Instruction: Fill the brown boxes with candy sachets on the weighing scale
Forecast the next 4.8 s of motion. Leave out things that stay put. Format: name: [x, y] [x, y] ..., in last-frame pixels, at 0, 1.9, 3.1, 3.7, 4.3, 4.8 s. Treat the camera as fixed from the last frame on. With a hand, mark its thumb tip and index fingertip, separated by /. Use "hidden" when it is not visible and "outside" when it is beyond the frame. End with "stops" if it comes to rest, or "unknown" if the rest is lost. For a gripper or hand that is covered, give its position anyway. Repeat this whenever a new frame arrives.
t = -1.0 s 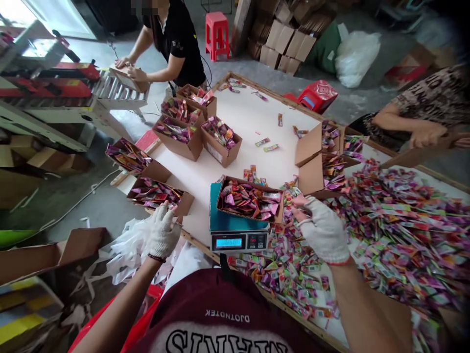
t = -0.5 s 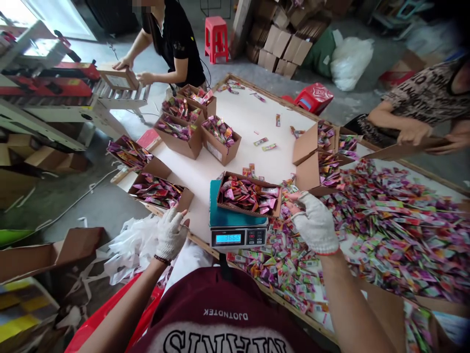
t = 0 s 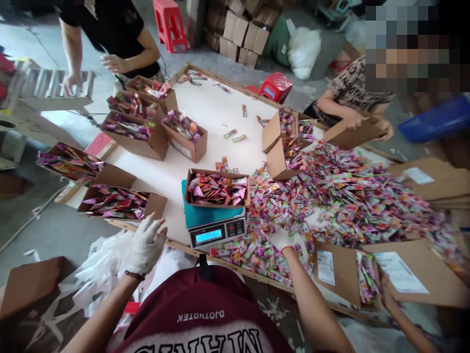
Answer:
brown box of candy sachets: [217, 189] [217, 189] [217, 189] [217, 189] [215, 190] [123, 202]
brown box of candy sachets: [121, 204] [121, 204] [150, 162] stops
left hand: [164, 229]/[166, 222] [173, 243]/[175, 236] [158, 165]/[169, 173] [195, 178]/[195, 173] [222, 207]/[227, 203] [135, 219]/[144, 217]
right hand: [267, 225]/[271, 227] [218, 184]/[209, 181] [260, 241]/[262, 237] [198, 186]/[198, 175] [282, 177]/[286, 171] [286, 166]/[288, 168]

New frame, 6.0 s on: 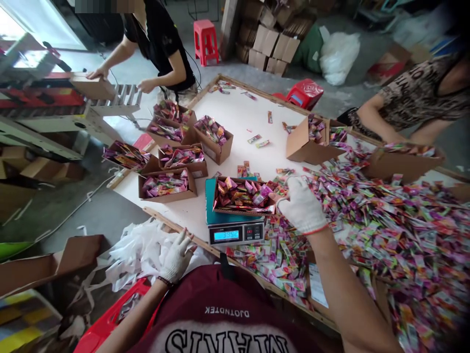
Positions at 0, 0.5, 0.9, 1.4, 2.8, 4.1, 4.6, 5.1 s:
brown box of candy sachets: [245, 196] [245, 196] [245, 196] [245, 196] [241, 193] [225, 141] stops
brown box of candy sachets: [308, 139] [308, 139] [308, 139] [308, 139] [308, 139] hidden [247, 192] [244, 196]
left hand: [192, 245]/[195, 237] [188, 248]/[191, 242] [192, 247]/[196, 241] [197, 244]/[200, 239] [180, 198]/[178, 192] [174, 195]/[177, 191] [177, 194]/[177, 191] [179, 197]/[178, 194]
right hand: [273, 194]/[280, 180] [258, 190]/[256, 185] [260, 250]/[253, 250] [288, 234]/[283, 236] [254, 210]/[253, 208] unknown

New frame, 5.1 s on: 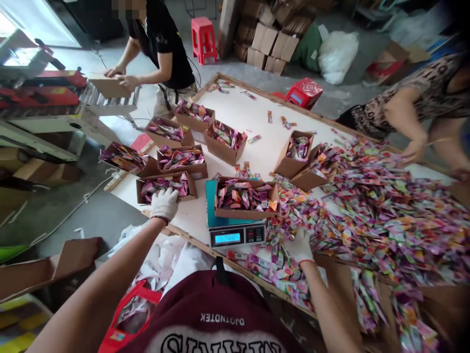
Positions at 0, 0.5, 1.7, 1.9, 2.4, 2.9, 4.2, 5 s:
brown box of candy sachets: [246, 199] [246, 199] [246, 199] [246, 199] [246, 199] [246, 199] [268, 118] [263, 131]
handful of candy sachets: hidden [304, 238] [332, 205] [335, 211] [299, 204] hidden hidden hidden
right hand: [287, 229]/[292, 218] [297, 242]/[296, 241] [326, 214]/[322, 214] [328, 218]/[324, 218] [296, 212]/[294, 201] [320, 216]/[318, 217] [271, 128]/[276, 124] unknown

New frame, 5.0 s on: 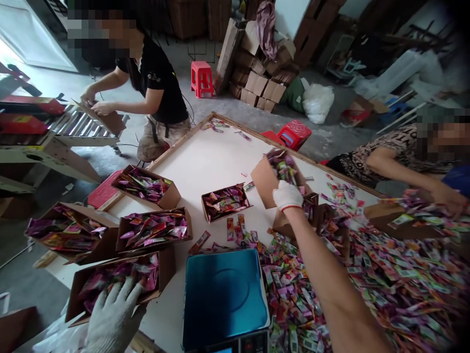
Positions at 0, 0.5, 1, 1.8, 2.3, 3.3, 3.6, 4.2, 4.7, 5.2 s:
brown box of candy sachets: [121, 284] [121, 284] [121, 284] [126, 281] [163, 236] [169, 230] stops
brown box of candy sachets: [154, 230] [154, 230] [154, 230] [154, 230] [171, 202] [166, 203] stops
brown box of candy sachets: [294, 214] [297, 213] [310, 252] outside stops
handful of candy sachets: hidden hidden hidden hidden [276, 299] outside hidden hidden hidden hidden
small bunch of candy sachets: hidden hidden hidden hidden hidden hidden hidden [241, 343] [274, 352] outside
left hand: [136, 304]/[139, 286] [138, 299]/[140, 284] [141, 294]/[141, 282] [145, 292]/[149, 281] [179, 242]/[178, 237] outside/[146, 345] outside outside/[168, 342] outside unknown

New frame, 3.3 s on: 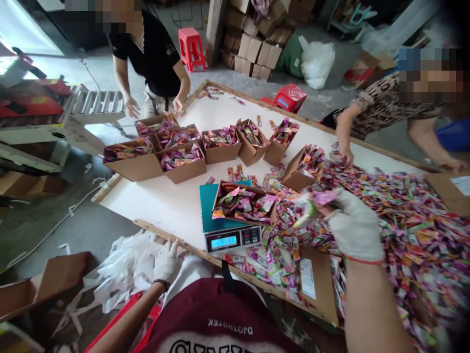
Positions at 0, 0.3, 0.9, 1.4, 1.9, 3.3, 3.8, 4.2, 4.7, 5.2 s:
brown box of candy sachets: [245, 204] [245, 204] [245, 204] [245, 204] [245, 204] [245, 204] [245, 204] [242, 206] [186, 198] [143, 192]
brown box of sachets with white label: [330, 284] [330, 284] [330, 284] [330, 284] [330, 284] [330, 284] [333, 282] [329, 262] [233, 200] [231, 201]
small bunch of candy sachets: hidden hidden [235, 198] [255, 205] [341, 228] hidden hidden hidden hidden hidden
left hand: [181, 251]/[178, 240] [179, 256]/[177, 247] [194, 234]/[192, 223] [217, 214]/[219, 218] [308, 231]/[324, 210] unknown

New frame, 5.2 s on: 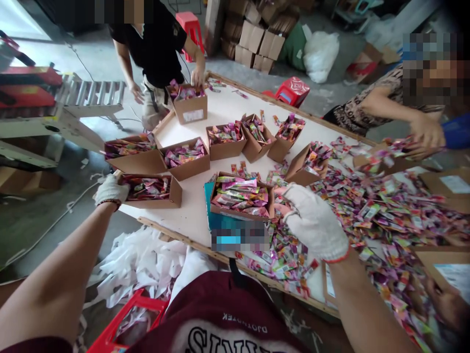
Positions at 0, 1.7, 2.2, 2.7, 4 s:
brown box of candy sachets: [147, 189] hidden [155, 169] [157, 172] [157, 172]
handful of candy sachets: [241, 188] [233, 194] [279, 180] [322, 225] hidden
right hand: [279, 201]/[272, 191] [241, 200]/[228, 193] [259, 188]/[259, 188] [325, 238]/[323, 238] [315, 230]/[316, 231]

